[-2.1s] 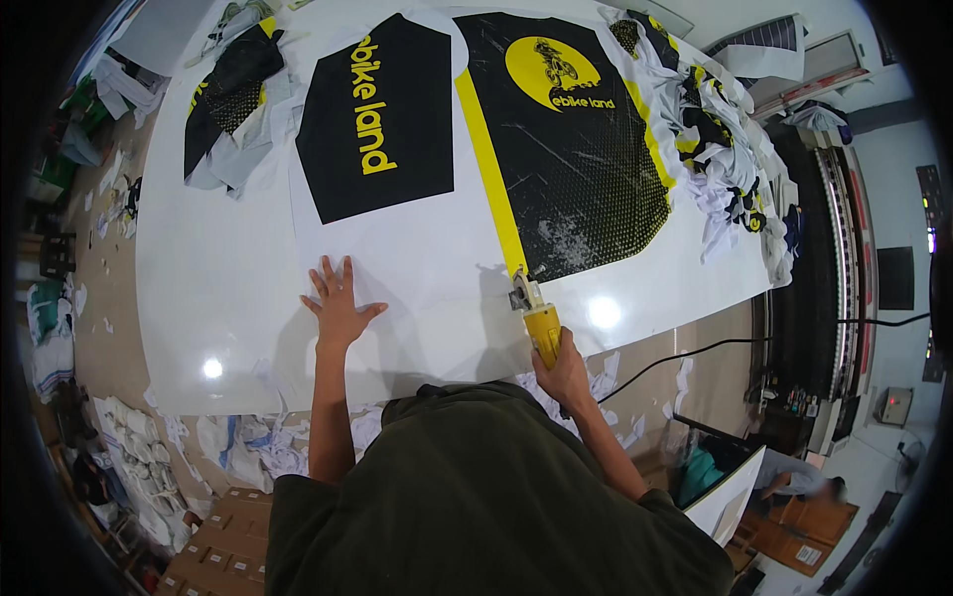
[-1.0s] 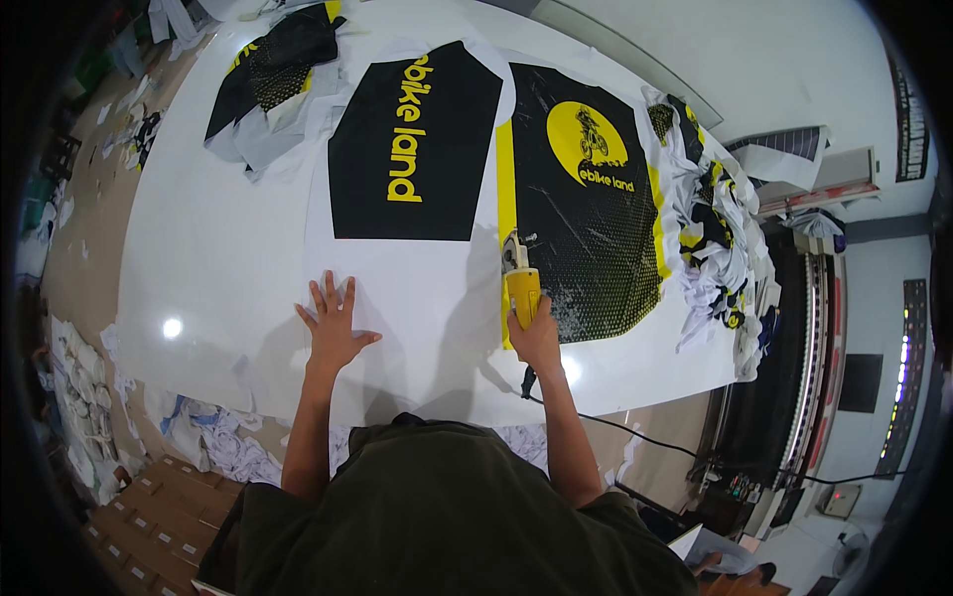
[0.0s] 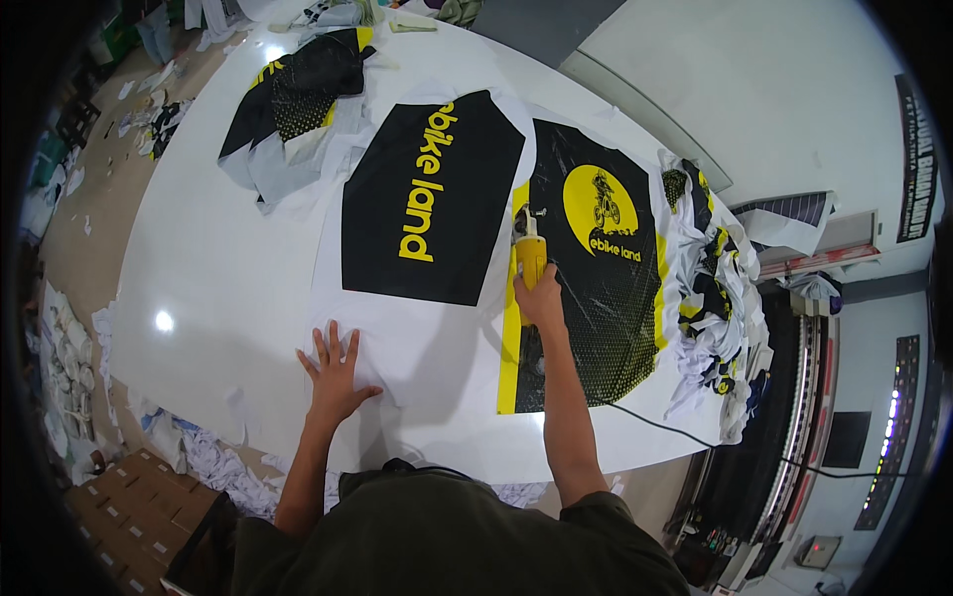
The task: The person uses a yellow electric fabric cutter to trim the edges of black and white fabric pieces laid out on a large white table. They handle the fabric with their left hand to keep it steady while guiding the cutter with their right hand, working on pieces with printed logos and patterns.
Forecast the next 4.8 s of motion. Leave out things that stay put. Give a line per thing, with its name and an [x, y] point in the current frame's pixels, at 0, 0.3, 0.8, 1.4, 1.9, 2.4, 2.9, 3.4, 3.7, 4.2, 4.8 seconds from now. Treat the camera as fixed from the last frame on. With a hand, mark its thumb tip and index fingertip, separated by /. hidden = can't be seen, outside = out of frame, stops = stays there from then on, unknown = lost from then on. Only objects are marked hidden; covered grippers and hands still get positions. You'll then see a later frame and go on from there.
yellow electric fabric cutter: [530, 250] [532, 226] [534, 204] [541, 253] [577, 322] [630, 392] [545, 416] [542, 393] [544, 392] [550, 377] [556, 356]
black sleeve fabric with yellow 'ebike land' text: [427, 203] [427, 203] [427, 203] [427, 203] [430, 201] [451, 333] [443, 336] stops
black jersey panel with round yellow logo: [588, 265] [588, 265] [588, 265] [588, 265] [588, 265] [602, 309] [618, 319] stops
right hand: [518, 276]/[543, 272] [519, 251]/[547, 246] [519, 226]/[548, 223] [530, 276]/[553, 272] [564, 331]/[572, 331] [615, 403]/[625, 406] [531, 440]/[554, 434] [525, 414]/[546, 412] [526, 410]/[548, 410] [533, 400]/[555, 397] [544, 381]/[565, 375]

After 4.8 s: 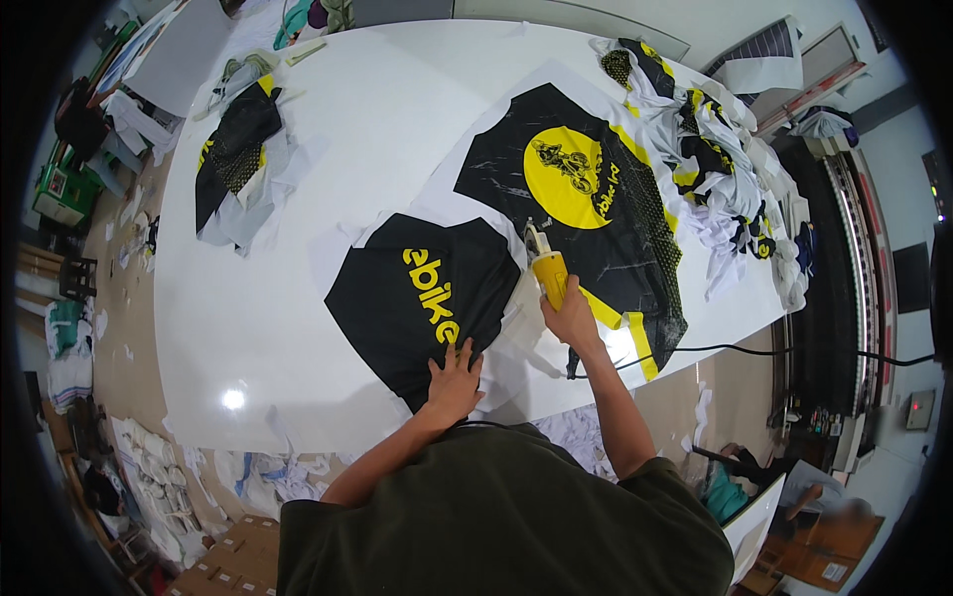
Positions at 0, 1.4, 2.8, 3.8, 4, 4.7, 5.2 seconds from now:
yellow electric fabric cutter: [548, 270] [539, 242] [526, 224] [497, 199] [491, 195] [441, 141] [653, 189]
black sleeve fabric with yellow 'ebike land' text: [424, 298] [425, 305] [421, 312] [419, 310] [418, 310] [402, 318] [295, 337]
black jersey panel with round yellow logo: [587, 209] [587, 209] [587, 209] [587, 209] [587, 209] [587, 209] [589, 183]
left hand: [481, 397]/[479, 357] [461, 355]/[416, 322] [468, 361]/[415, 338] unknown
right hand: [544, 299]/[567, 286] [543, 274]/[560, 255] [536, 253]/[550, 226] [514, 225]/[520, 197] [508, 220]/[515, 194] [449, 161]/[463, 155] [650, 204]/[653, 205]

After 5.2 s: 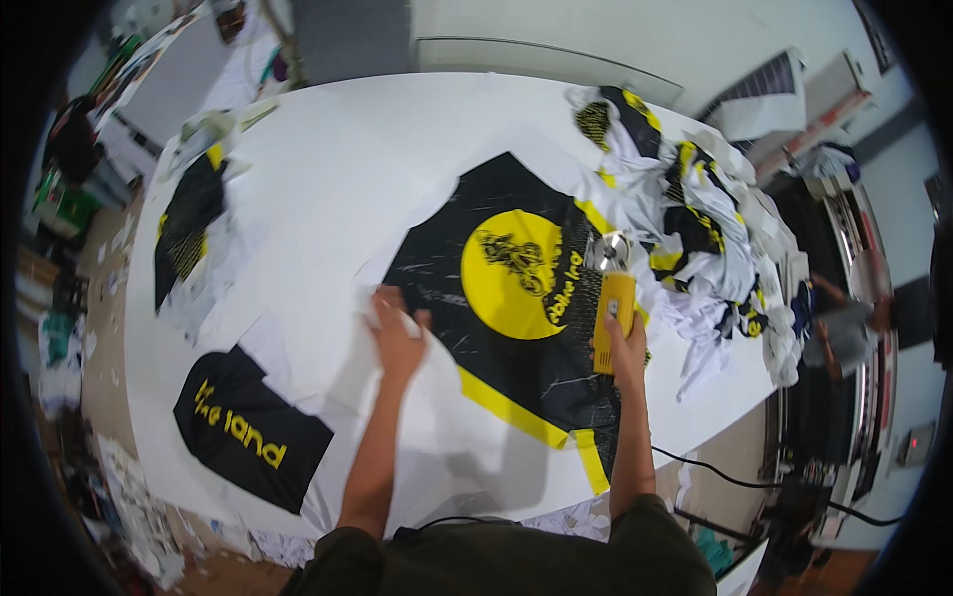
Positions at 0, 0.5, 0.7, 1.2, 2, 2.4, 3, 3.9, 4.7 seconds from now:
yellow electric fabric cutter: [615, 295] [654, 421] [622, 399] [538, 455] [468, 520] [466, 515] [465, 475] [467, 356] [467, 247]
black jersey panel with round yellow logo: [524, 305] [414, 270] [385, 248] [350, 305] [365, 314] [367, 310] [368, 313] [376, 308] [370, 304]
left hand: [418, 316]/[389, 292] [311, 197]/[292, 176] [431, 296]/[403, 255] [350, 451]/[321, 390] [383, 505]/[385, 466] [385, 505]/[386, 466] [385, 505]/[387, 466] [389, 503]/[390, 465] [402, 441]/[374, 402]
right hand: [608, 316]/[614, 312] [645, 435]/[652, 432] [611, 418]/[620, 411] [529, 484]/[554, 468] [456, 544]/[484, 534] [452, 538]/[478, 532] [454, 498]/[481, 491] [459, 384]/[489, 375] [455, 275]/[488, 263]

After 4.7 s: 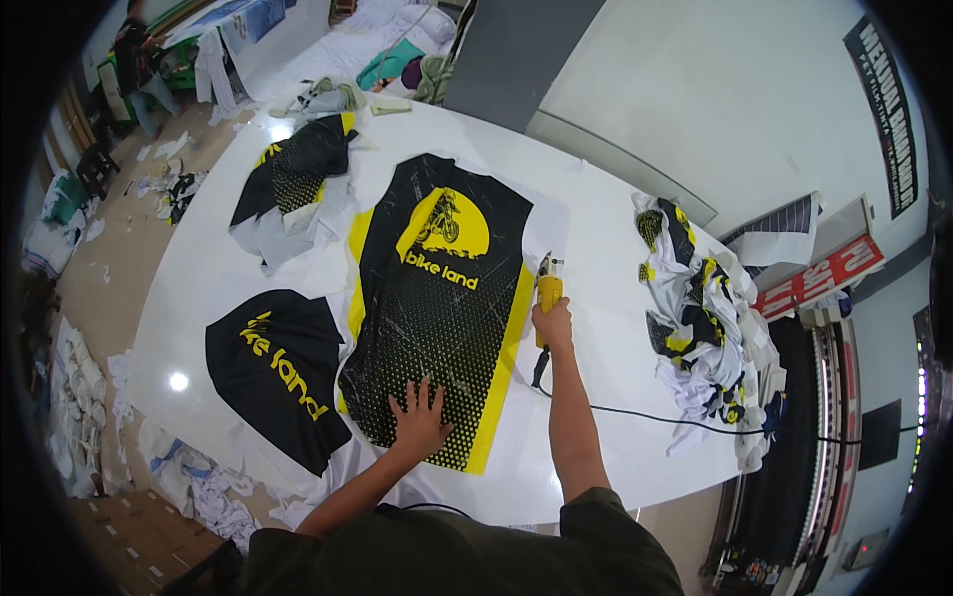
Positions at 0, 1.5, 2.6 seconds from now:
yellow electric fabric cutter: [549, 288] [551, 303] [545, 268]
left hand: [450, 429]/[437, 389] [419, 460]/[402, 395] [441, 458]/[423, 403]
right hand: [536, 306]/[559, 305] [556, 330]/[569, 309] [533, 286]/[559, 282]

